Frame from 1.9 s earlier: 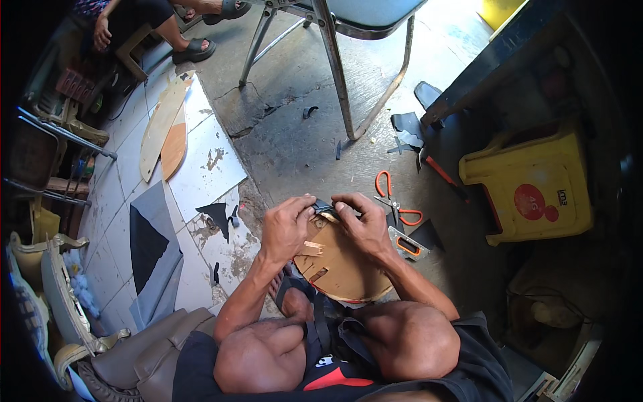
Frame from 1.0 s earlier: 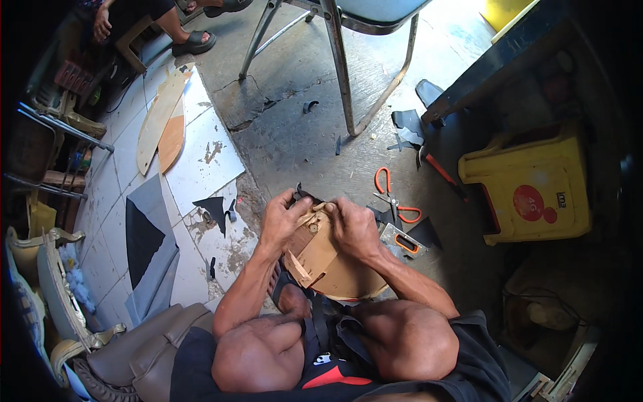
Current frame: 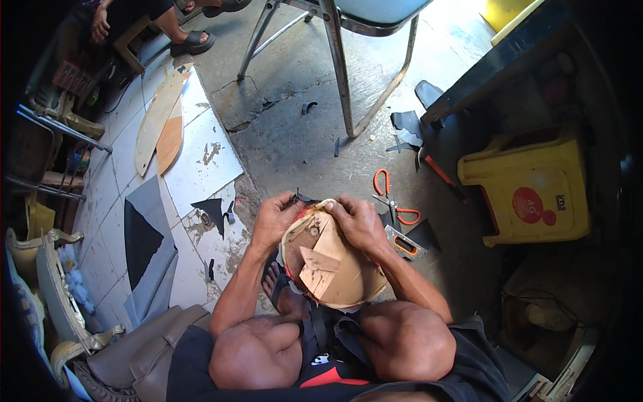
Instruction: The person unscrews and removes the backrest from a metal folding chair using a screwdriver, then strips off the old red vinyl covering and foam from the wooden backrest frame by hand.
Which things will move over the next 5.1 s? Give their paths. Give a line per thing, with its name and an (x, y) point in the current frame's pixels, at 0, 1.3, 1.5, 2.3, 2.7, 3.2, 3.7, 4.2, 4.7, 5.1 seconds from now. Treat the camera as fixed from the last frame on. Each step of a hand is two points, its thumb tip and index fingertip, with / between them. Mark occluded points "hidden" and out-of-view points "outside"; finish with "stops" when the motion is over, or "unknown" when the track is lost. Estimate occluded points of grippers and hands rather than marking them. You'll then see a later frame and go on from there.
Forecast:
oval plywood backrest board: (334, 261) (322, 258) (317, 256) (316, 255) (316, 258) (315, 250) (333, 234) (345, 197) (389, 171) (369, 186)
yellow foam pad: (313, 209) (295, 215) (290, 222) (296, 205) (292, 208) (290, 199) (298, 214) (310, 155) (359, 150) (334, 171)
red vinyl cover: (288, 269) (285, 286) (291, 283) (292, 288) (298, 299) (298, 284) (307, 276) (316, 267) (350, 154) (310, 193)
black vinyl cover with grey backing: (301, 200) (270, 209) (266, 220) (270, 203) (267, 209) (272, 255) (290, 256) (290, 187) (336, 157) (334, 158)
left hand: (306, 198)/(309, 201) (278, 211)/(280, 214) (278, 226)/(278, 220) (264, 218)/(279, 210) (266, 219)/(284, 214) (275, 219)/(285, 203) (278, 201)/(289, 200) (285, 197)/(303, 197) (314, 221)/(293, 199) (299, 208)/(293, 200)
right hand: (328, 205)/(334, 211) (338, 221)/(341, 222) (339, 221)/(341, 220) (347, 212)/(349, 215) (340, 214)/(341, 216) (326, 221)/(333, 207) (358, 201)/(367, 216) (393, 165)/(374, 170) (451, 153)/(426, 141) (438, 168)/(414, 158)

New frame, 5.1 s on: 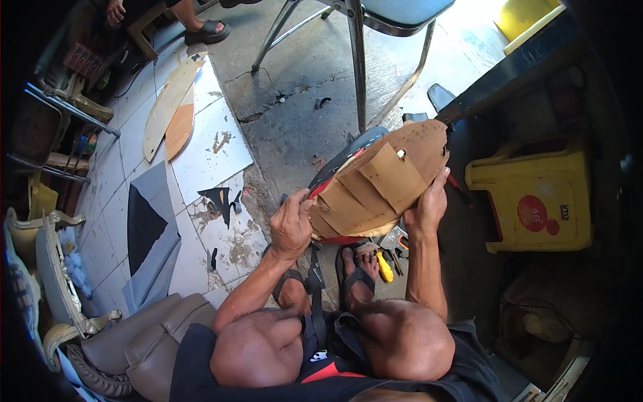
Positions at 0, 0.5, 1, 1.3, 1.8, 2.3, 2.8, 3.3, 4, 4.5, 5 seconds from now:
oval plywood backrest board: (380, 183) (376, 189) (347, 177) (353, 171) (355, 169) (339, 176) (370, 165) (386, 182) (395, 144) stops
yellow foam pad: (347, 166) (346, 167) (349, 217) (351, 217) (341, 213) (322, 217) (320, 229) (300, 205) (279, 176) (273, 197) (302, 217)
red vinyl cover: (321, 186) (321, 183) (314, 230) (309, 223) (304, 205) (289, 147) (250, 210) (227, 204) (257, 164) (230, 170) (283, 176)
black vinyl cover with grey backing: (347, 153) (306, 178) (312, 212) (317, 237) (322, 226) (255, 195) (242, 208) (215, 198) (245, 158) (221, 171) (283, 164)
broken brown veneer piece: hidden hidden hidden hidden hidden hidden (276, 195) (257, 183) (332, 150) (408, 161) (457, 158)
left hand: (309, 200)/(303, 192) (308, 208)/(285, 188) (263, 186)/(270, 184) (262, 188)/(263, 186) (285, 191)/(281, 189) (299, 209)/(280, 188) (269, 224)/(272, 205) (245, 215)/(249, 202) (254, 187)/(252, 174) (227, 183)/(237, 174) (278, 184)/(275, 171)
right hand: (448, 169)/(425, 159) (438, 175)/(419, 166) (401, 177)/(387, 165) (405, 178)/(395, 160) (394, 186)/(382, 163) (360, 203)/(354, 181) (429, 175)/(411, 162) (425, 194)/(419, 194) (266, 248)/(272, 168) (412, 167)/(420, 146) (309, 184)/(307, 158)

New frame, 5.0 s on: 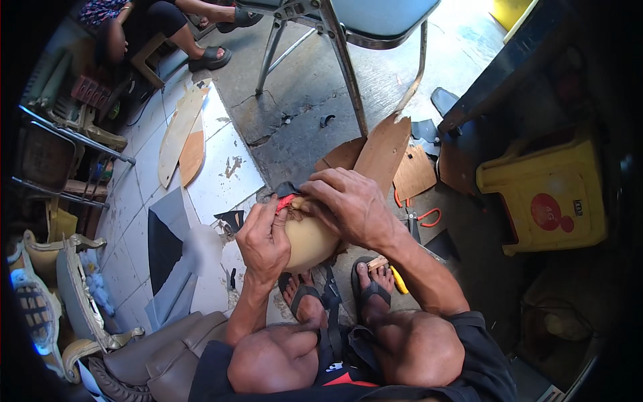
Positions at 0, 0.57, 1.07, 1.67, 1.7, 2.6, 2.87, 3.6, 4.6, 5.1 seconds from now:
yellow foam pad: (306, 239) (317, 247) (313, 210) (301, 180) (303, 181) (360, 203) (331, 237) (366, 227) (396, 220) (392, 249)
red vinyl cover: (285, 202) (289, 206) (282, 199) (287, 189) (291, 191) (278, 222) (294, 234) (258, 232) (289, 218) (275, 236)
black vinyl cover with grey backing: (284, 190) hidden hidden (271, 169) (275, 172) hidden hidden hidden (288, 178) (291, 191)
left hand: (283, 209)/(279, 197) (268, 224)/(282, 212) (276, 212)/(289, 195) (298, 214)/(311, 199) (301, 214)/(312, 198) (221, 202)/(233, 200) (265, 200)/(280, 214) (171, 225)/(188, 211) (273, 223)/(261, 210) (331, 216)/(322, 221)
right hand: (310, 208)/(306, 183) (331, 185)/(325, 203) (312, 233)/(309, 195) (308, 228)/(320, 164) (309, 228)/(319, 164) (403, 162)/(396, 147) (348, 197)/(337, 146) (392, 173)/(394, 178) (357, 214)/(359, 188) (340, 233)/(347, 226)

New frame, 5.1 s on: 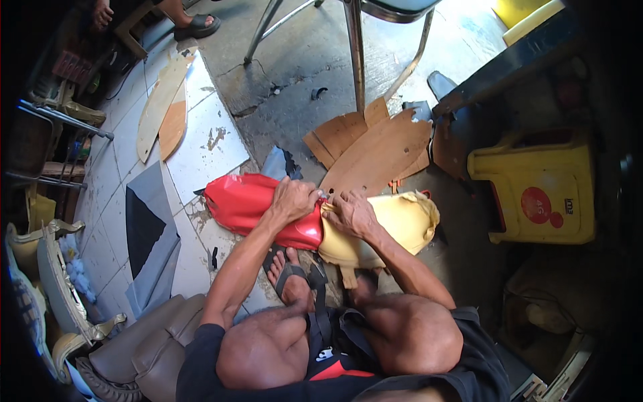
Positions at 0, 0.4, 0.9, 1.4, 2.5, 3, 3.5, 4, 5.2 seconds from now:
yellow foam pad: (382, 229) (363, 232) (390, 220) (391, 232) (403, 211) stops
red vinyl cover: (259, 211) (260, 209) (280, 217) (264, 228) (308, 184) (307, 216) (511, 156) (439, 49) (439, 49)
black vinyl cover with grey backing: (278, 164) (212, 183) (214, 206) hidden (305, 112) (292, 168) (202, 188) (223, 160) (214, 116)
left hand: (320, 192)/(309, 197) (246, 167)/(240, 178) (264, 168)/(258, 187) (218, 181)/(225, 197) (257, 163)/(279, 164) (244, 146)/(260, 150) (131, 189)/(141, 174) (183, 163)/(204, 148) (168, 100)/(171, 98)
right hand: (328, 210)/(336, 202) (364, 192)/(373, 190) (327, 221)/(330, 189) (337, 221)/(335, 212) (342, 164)/(345, 137) (326, 222)/(338, 204) (578, 190)/(588, 178) (291, 191)/(291, 150) (375, 173)/(364, 170)

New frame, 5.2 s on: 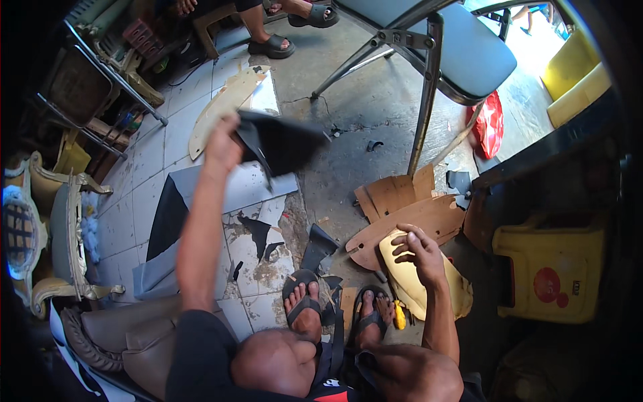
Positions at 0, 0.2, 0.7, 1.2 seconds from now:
oval plywood backrest board: (407, 223) (407, 223) (407, 223) (372, 207)
yellow foam pad: (424, 273) (424, 273) (424, 273) (473, 297)
black vinyl cover with grey backing: (279, 144) (202, 75) (218, 97) (218, 97)
left hand: (237, 113)/(240, 112) (174, 83)/(174, 83) (360, 234)/(350, 225) (265, 214)/(267, 212)
right hand: (412, 234)/(401, 229) (409, 246)/(404, 243) (440, 268)/(453, 254) (489, 302)/(498, 298)

